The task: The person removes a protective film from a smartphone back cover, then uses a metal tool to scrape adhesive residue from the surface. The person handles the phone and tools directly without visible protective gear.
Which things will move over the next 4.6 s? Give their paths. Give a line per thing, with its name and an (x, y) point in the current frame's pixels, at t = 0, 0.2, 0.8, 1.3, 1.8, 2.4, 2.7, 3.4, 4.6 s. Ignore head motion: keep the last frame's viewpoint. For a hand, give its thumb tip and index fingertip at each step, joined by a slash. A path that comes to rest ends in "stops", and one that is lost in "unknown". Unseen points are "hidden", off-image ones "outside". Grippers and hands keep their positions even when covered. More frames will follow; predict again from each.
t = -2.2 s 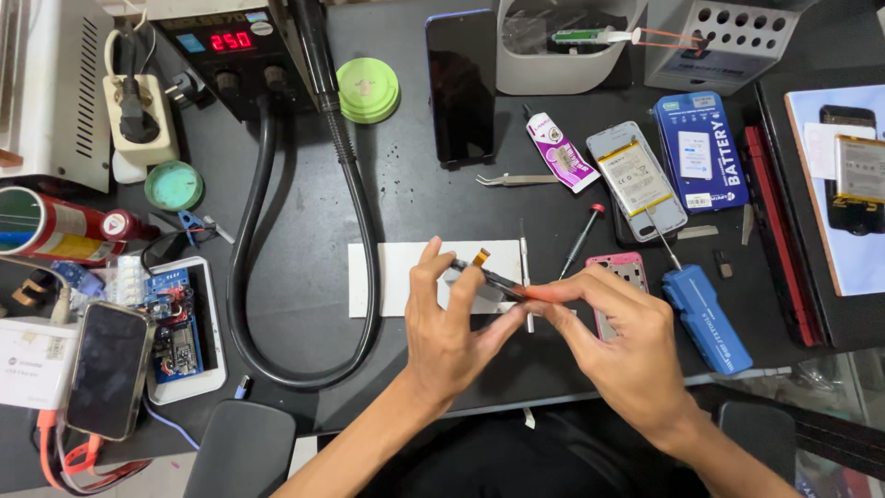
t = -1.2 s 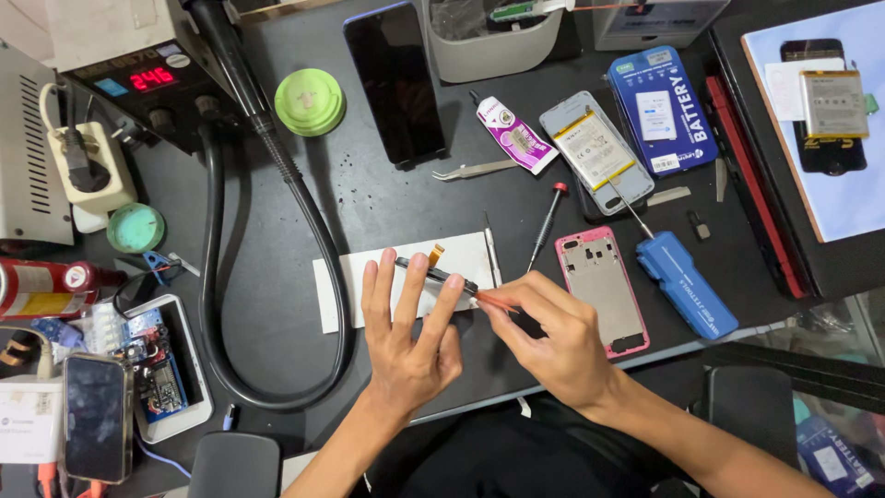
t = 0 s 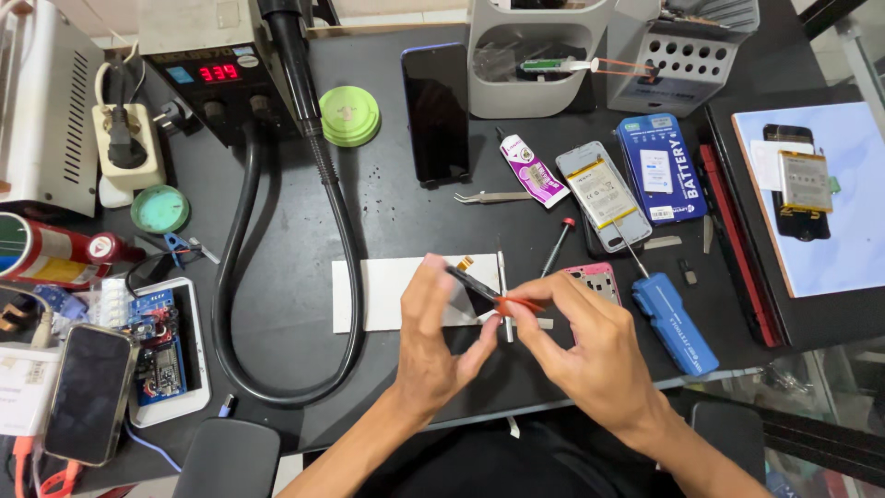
phone display panel with flex cable: (470, 288) (455, 284) (465, 298) (467, 296) (439, 295) (453, 283) (437, 272) (426, 288) hidden
grey phone mid-frame: (465, 295) (451, 291) hidden hidden hidden hidden hidden (418, 291) (399, 295)
orange plastic pry card: (519, 304) (508, 292) (477, 279) (491, 275) (496, 278) (492, 270) (482, 274) hidden hidden
left hand: (493, 316)/(444, 276) (487, 306)/(417, 246) (484, 317)/(457, 270) (480, 316)/(464, 266) (454, 320)/(462, 266) (443, 298)/(425, 255) (436, 294)/(381, 210) (429, 279)/(403, 259) (372, 332)/(298, 212)
right hand: (514, 314)/(520, 295) (504, 299)/(506, 282) (489, 291)/(490, 278) (493, 284)/(494, 269) (493, 285)/(494, 270) (489, 280)/(488, 271) (482, 282)/(483, 270) (459, 305)/(456, 292) (478, 340)/(472, 344)

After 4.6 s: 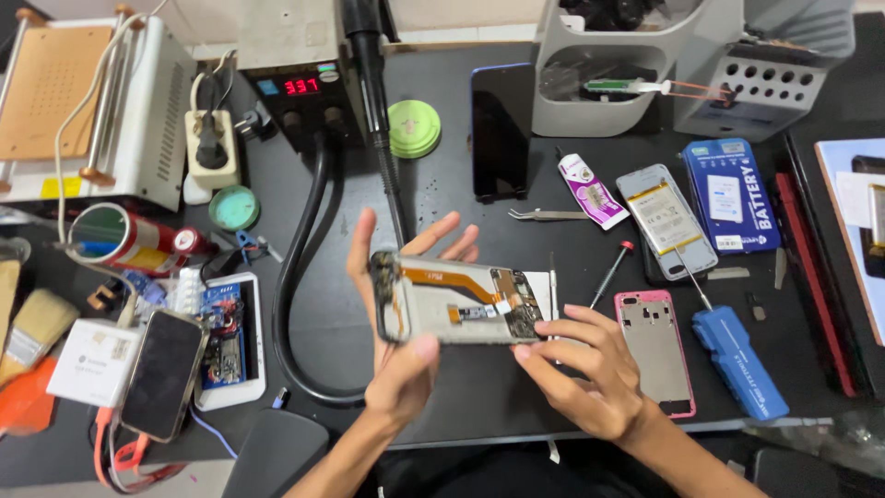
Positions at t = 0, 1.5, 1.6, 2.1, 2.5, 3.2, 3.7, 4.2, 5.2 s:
phone display panel with flex cable: hidden (450, 271) (450, 270) (450, 272) (454, 280) (488, 247) (490, 254) (483, 253) (509, 258)
grey phone mid-frame: (456, 300) (450, 271) (450, 270) (450, 270) (455, 279) (471, 267) (483, 259) (477, 259) (484, 271)
orange plastic pry card: hidden (495, 271) (494, 270) (497, 273) (507, 287) (541, 249) (524, 270) (517, 262) (520, 284)
left hand: (435, 332)/(371, 215) (397, 261)/(424, 267) (397, 260)/(425, 262) (399, 258)/(414, 269) (408, 260)/(424, 269) (511, 315)/(451, 232) (519, 326)/(461, 225) (515, 317)/(448, 228) (515, 335)/(465, 237)
right hand: (526, 353)/(522, 355) (511, 321)/(527, 278) (508, 323)/(525, 280) (519, 316)/(529, 282) (523, 305)/(534, 298) (558, 271)/(543, 279) (544, 289)/(521, 287) (547, 285)/(519, 282) (563, 282)/(527, 274)

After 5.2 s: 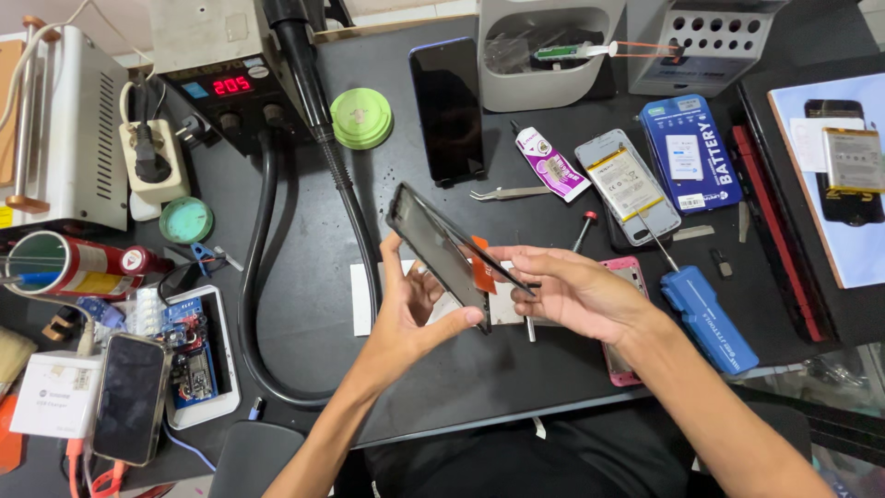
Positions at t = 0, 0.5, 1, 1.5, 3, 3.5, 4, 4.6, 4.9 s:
phone display panel with flex cable: (466, 241) (475, 249) (488, 259) (513, 252) (527, 228) (521, 257) (485, 284) (443, 285) (440, 283)
grey phone mid-frame: (438, 259) (429, 266) (403, 284) (393, 289) (418, 271) (422, 277) (417, 267) stops
orange plastic pry card: (481, 266) (479, 286) (477, 313) (482, 323) (457, 299) stops
left hand: (475, 320)/(415, 225) (441, 333)/(437, 243) (411, 346)/(449, 262) (405, 349)/(450, 260) (426, 297)/(420, 245) (427, 295)/(401, 245) (433, 294)/(419, 257) (428, 291)/(438, 279) (422, 285)/(435, 271)
right hand: (521, 259)/(488, 254) (505, 326)/(490, 269) (521, 343)/(497, 286) (547, 314)/(526, 271) (564, 281)/(542, 240) (558, 310)/(557, 270) (531, 317)/(517, 285) (486, 314)/(464, 293) (490, 321)/(472, 287)

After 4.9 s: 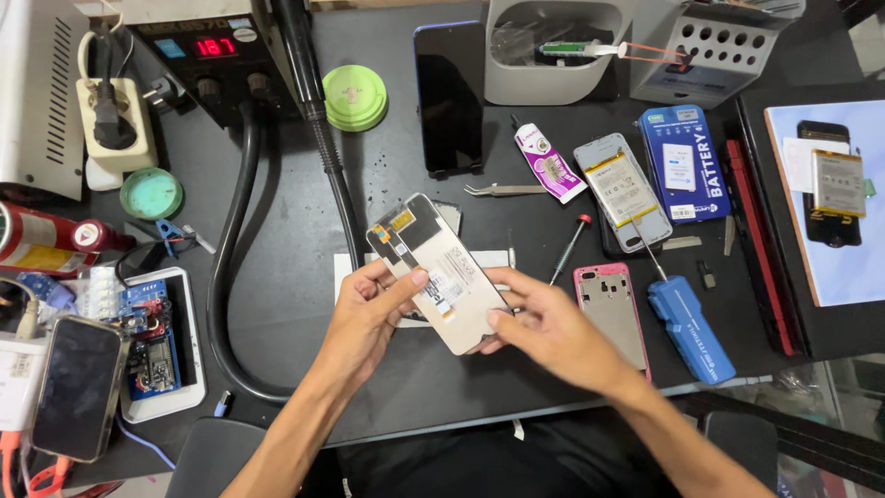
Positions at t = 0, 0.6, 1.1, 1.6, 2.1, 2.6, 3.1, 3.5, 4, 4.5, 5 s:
phone display panel with flex cable: (438, 274) (450, 281) (452, 283) (439, 276) (444, 303) (468, 361) (464, 323) (470, 319) (480, 331) (475, 362) (470, 345)
left hand: (420, 275)/(433, 261) (435, 303)/(442, 289) (442, 302)/(451, 286) (425, 287)/(434, 269) (426, 307)/(443, 283) (445, 346)/(472, 317) (455, 329)/(462, 315) (462, 335)/(469, 318) (474, 350)/(473, 329) (470, 382)/(466, 368) (469, 356)/(455, 353)
right hand: (489, 316)/(470, 279) (485, 302)/(486, 290) (490, 313)/(485, 297) (526, 271)/(510, 267) (533, 288)/(516, 271) (522, 372)/(505, 353) (528, 341)/(518, 327) (517, 334)/(527, 325) (546, 303)/(566, 290) (528, 341)/(523, 317) (521, 309)/(517, 292)

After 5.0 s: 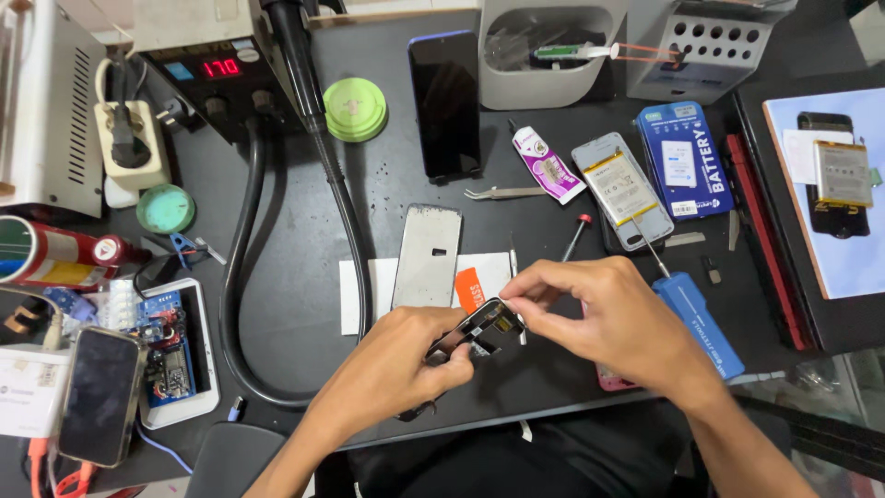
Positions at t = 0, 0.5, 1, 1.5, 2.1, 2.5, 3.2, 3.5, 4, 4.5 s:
phone display panel with flex cable: (463, 349) (444, 305) (430, 300) (433, 311) (435, 217) (452, 296) (452, 294) (447, 287) (442, 275) (440, 268)
left hand: (462, 359)/(449, 357) (467, 293)/(448, 295) (440, 290)/(453, 284) (453, 311)/(461, 286) (425, 251)/(407, 176) (452, 294)/(457, 219) (449, 291)/(449, 214) (457, 292)/(444, 218) (467, 286)/(445, 228) (463, 278)/(443, 241)
right hand: (512, 311)/(508, 294) (499, 253)/(512, 236) (505, 197)/(522, 222) (479, 271)/(458, 242) (494, 272)/(506, 237) (546, 303)/(533, 293) (528, 345)/(514, 333) (516, 350)/(507, 335) (502, 326)/(511, 318) (485, 316)/(506, 302)

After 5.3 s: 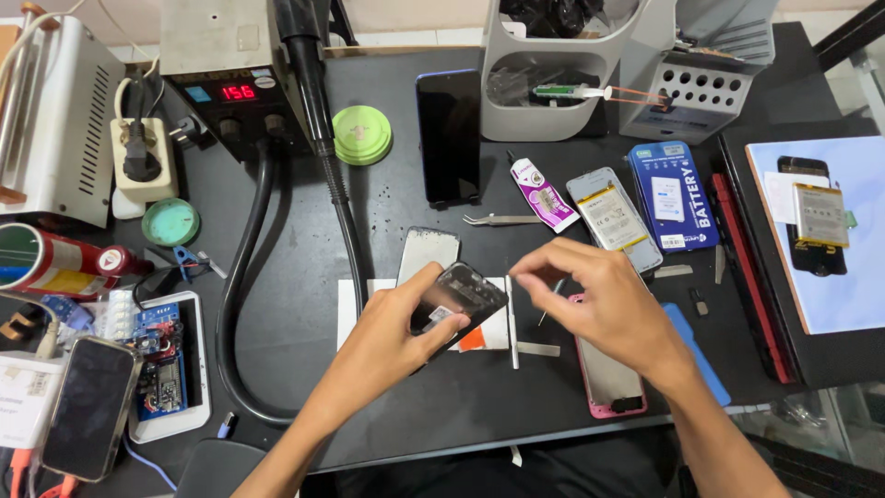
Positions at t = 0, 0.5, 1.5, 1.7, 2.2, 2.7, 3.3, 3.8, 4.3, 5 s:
phone display panel with flex cable: (454, 307) (457, 315) (451, 306) (450, 306) (456, 310) (458, 316) (457, 313) (445, 304) (409, 286) (454, 329)
left hand: (465, 321)/(448, 292) (462, 335)/(452, 302) (460, 321)/(444, 288) (461, 323)/(447, 296) (461, 327)/(444, 301) (462, 334)/(453, 304) (461, 334)/(452, 298) (450, 324)/(439, 294) (421, 299)/(401, 265) (450, 347)/(436, 321)
right hand: (523, 285)/(520, 271) (510, 321)/(515, 306) (506, 287)/(492, 287) (495, 294)/(488, 300) (522, 301)/(512, 289) (509, 318)/(507, 301) (513, 317)/(520, 303) (537, 253)/(513, 243) (465, 355)/(467, 266) (495, 324)/(486, 295)

